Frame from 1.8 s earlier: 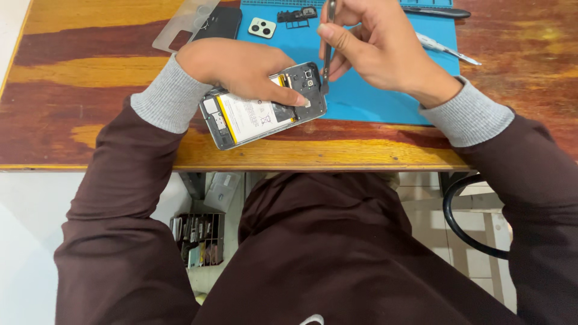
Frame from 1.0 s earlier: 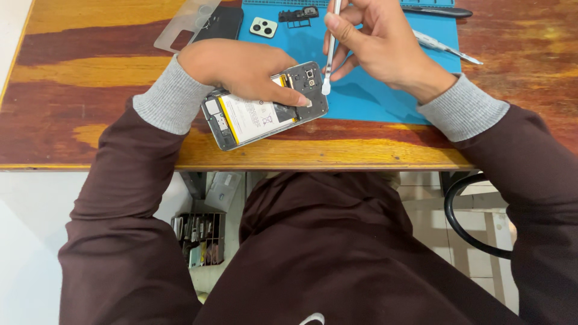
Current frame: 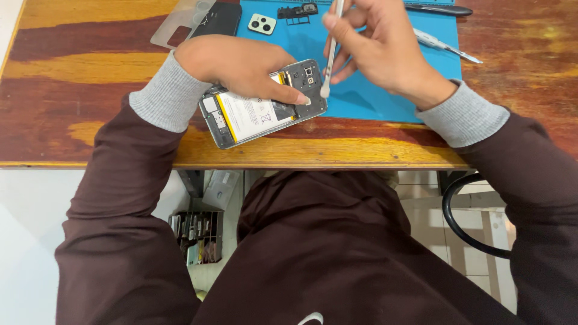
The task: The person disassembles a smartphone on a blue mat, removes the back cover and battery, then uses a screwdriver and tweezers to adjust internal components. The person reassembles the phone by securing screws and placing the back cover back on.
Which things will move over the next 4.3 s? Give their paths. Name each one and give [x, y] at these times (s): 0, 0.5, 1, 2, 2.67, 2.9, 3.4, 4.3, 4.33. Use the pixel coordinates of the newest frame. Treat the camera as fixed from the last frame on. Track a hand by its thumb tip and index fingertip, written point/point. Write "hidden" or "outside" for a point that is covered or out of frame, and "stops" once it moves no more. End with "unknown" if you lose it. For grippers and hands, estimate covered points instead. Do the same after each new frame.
metal spudger pry tool: [333, 39] [333, 38] [334, 39] [338, 28] [339, 45] [362, 17] [362, 30] stops
left hand: [300, 103]/[279, 96] [301, 104]/[285, 97] [301, 103]/[287, 98] [302, 104]/[293, 98] [299, 102]/[286, 100] [300, 104]/[287, 103] [300, 106]/[282, 98] stops
right hand: [330, 23]/[329, 24] [326, 25]/[329, 30] [326, 32]/[328, 34] [329, 18]/[329, 18] [333, 39]/[346, 44] [361, 11]/[357, 18] [362, 25]/[359, 33] [361, 24]/[354, 39] [364, 23]/[355, 37]

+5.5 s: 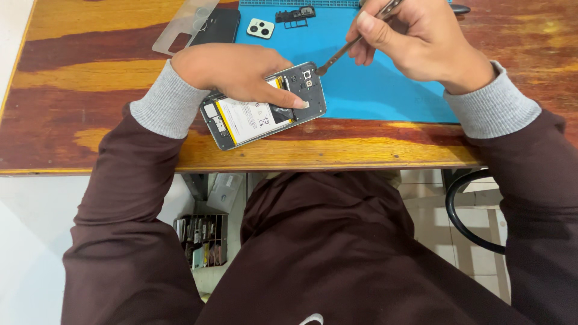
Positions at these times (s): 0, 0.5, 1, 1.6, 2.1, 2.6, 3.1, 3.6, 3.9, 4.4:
opened smartphone with exposed battery: [264, 106] [264, 104] [294, 64] [302, 60] [302, 56] [306, 63] [304, 66] stops
metal spudger pry tool: [365, 32] [357, 38] [354, 34] [353, 34] [353, 22] [351, 28] [347, 29] [348, 28] [352, 24] [348, 34]
left hand: [299, 105]/[280, 99] [300, 102]/[285, 98] [320, 32]/[329, 15] [308, 44]/[338, 45] [297, 50]/[328, 32] [306, 57]/[335, 57] [305, 53]/[336, 62] [307, 53]/[338, 61] [307, 53]/[339, 62] [307, 56]/[341, 66]
right hand: [361, 22]/[359, 41] [348, 34]/[348, 46] [367, 13]/[357, 36] [363, 13]/[350, 36] [360, 9]/[349, 30] [351, 11]/[345, 34] [351, 13]/[345, 37] [351, 6]/[347, 29] [351, 8]/[349, 26] [351, 13]/[350, 24]

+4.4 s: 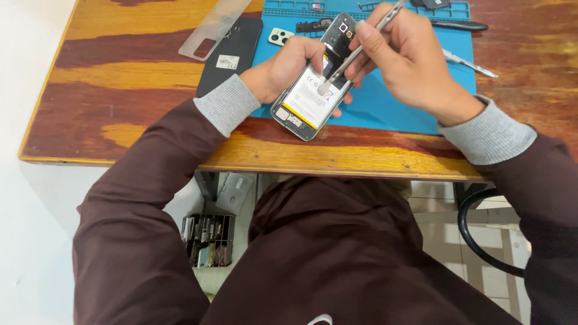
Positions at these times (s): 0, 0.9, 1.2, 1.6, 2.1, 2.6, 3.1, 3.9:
metal spudger pry tool: [363, 45] [368, 43] [371, 35] [367, 44] [369, 41] [360, 47] [362, 45] [418, 20]
left hand: [323, 65]/[355, 75] [324, 65]/[352, 81] [322, 68]/[350, 80] [324, 67]/[350, 81] [325, 67]/[352, 80] [336, 44]/[349, 79] [320, 4]/[350, 75] outside/[358, 60]
right hand: [367, 26]/[366, 36] [363, 34]/[364, 48] [363, 31]/[364, 48] [361, 39]/[362, 53] [361, 36]/[362, 50] [356, 40]/[353, 57] [353, 42]/[349, 53] [393, 23]/[376, 45]

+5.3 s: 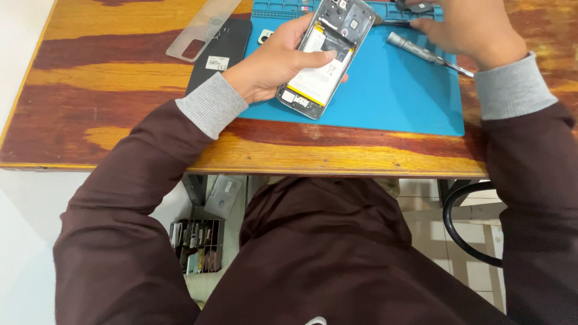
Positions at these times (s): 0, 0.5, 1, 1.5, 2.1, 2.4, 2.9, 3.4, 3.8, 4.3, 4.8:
opened smartphone with exposed battery: [326, 56] [298, 64] [278, 78] [286, 77] [287, 82] [287, 73] stops
silver precision screwdriver: [415, 49] [403, 32] [406, 27] [404, 24] [362, 30] [373, 19] [399, 24] [409, 25] [417, 20] [411, 22] [403, 22]
left hand: [332, 56]/[341, 34] [321, 58]/[310, 58] [303, 75]/[291, 60] [308, 74]/[326, 30] [308, 74]/[320, 25] [308, 66]/[290, 39] stops
right hand: [413, 22]/[416, 4] [402, 38]/[414, 22] [408, 20]/[419, 19] [380, 39]/[381, 24] [352, 45]/[362, 34] [348, 38]/[370, 32] [354, 29]/[365, 50] [349, 48]/[364, 42] [349, 52]/[367, 30] [353, 48]/[369, 32] [354, 48]/[366, 27]

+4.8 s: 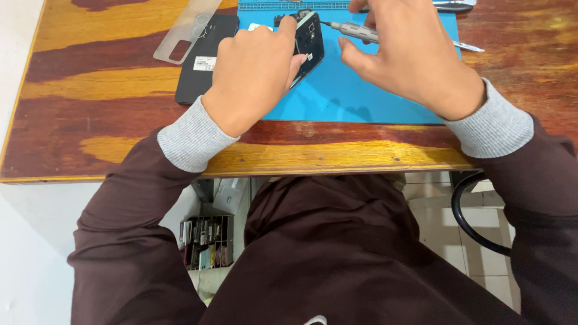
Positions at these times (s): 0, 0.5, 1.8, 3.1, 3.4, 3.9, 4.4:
silver precision screwdriver: [363, 33] [365, 35] [369, 70] [363, 42] [362, 43] stops
right hand: [350, 39]/[361, 15] [341, 38]/[362, 32] [350, 83]/[365, 68] [342, 46]/[358, 40] [336, 47]/[355, 38] [341, 56]/[359, 31] [334, 47]/[358, 37]

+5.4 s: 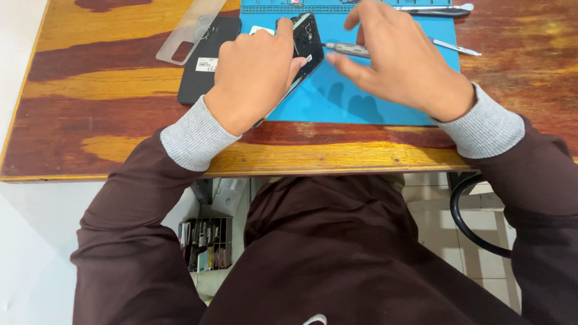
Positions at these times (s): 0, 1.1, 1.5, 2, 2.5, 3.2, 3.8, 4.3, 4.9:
silver precision screwdriver: [360, 51] [361, 52] [363, 42] [344, 47] [339, 50] stops
left hand: [303, 63]/[280, 34] [302, 61]/[280, 33] [302, 62]/[281, 36] [305, 61]/[277, 44] [305, 62]/[278, 49] stops
right hand: [336, 57]/[357, 31] [337, 68]/[355, 34] [339, 46]/[351, 38] [326, 51]/[329, 44] [327, 54]/[343, 37] [312, 52]/[339, 46] [322, 65]/[336, 25] [319, 52]/[344, 40] [331, 64]/[342, 36]

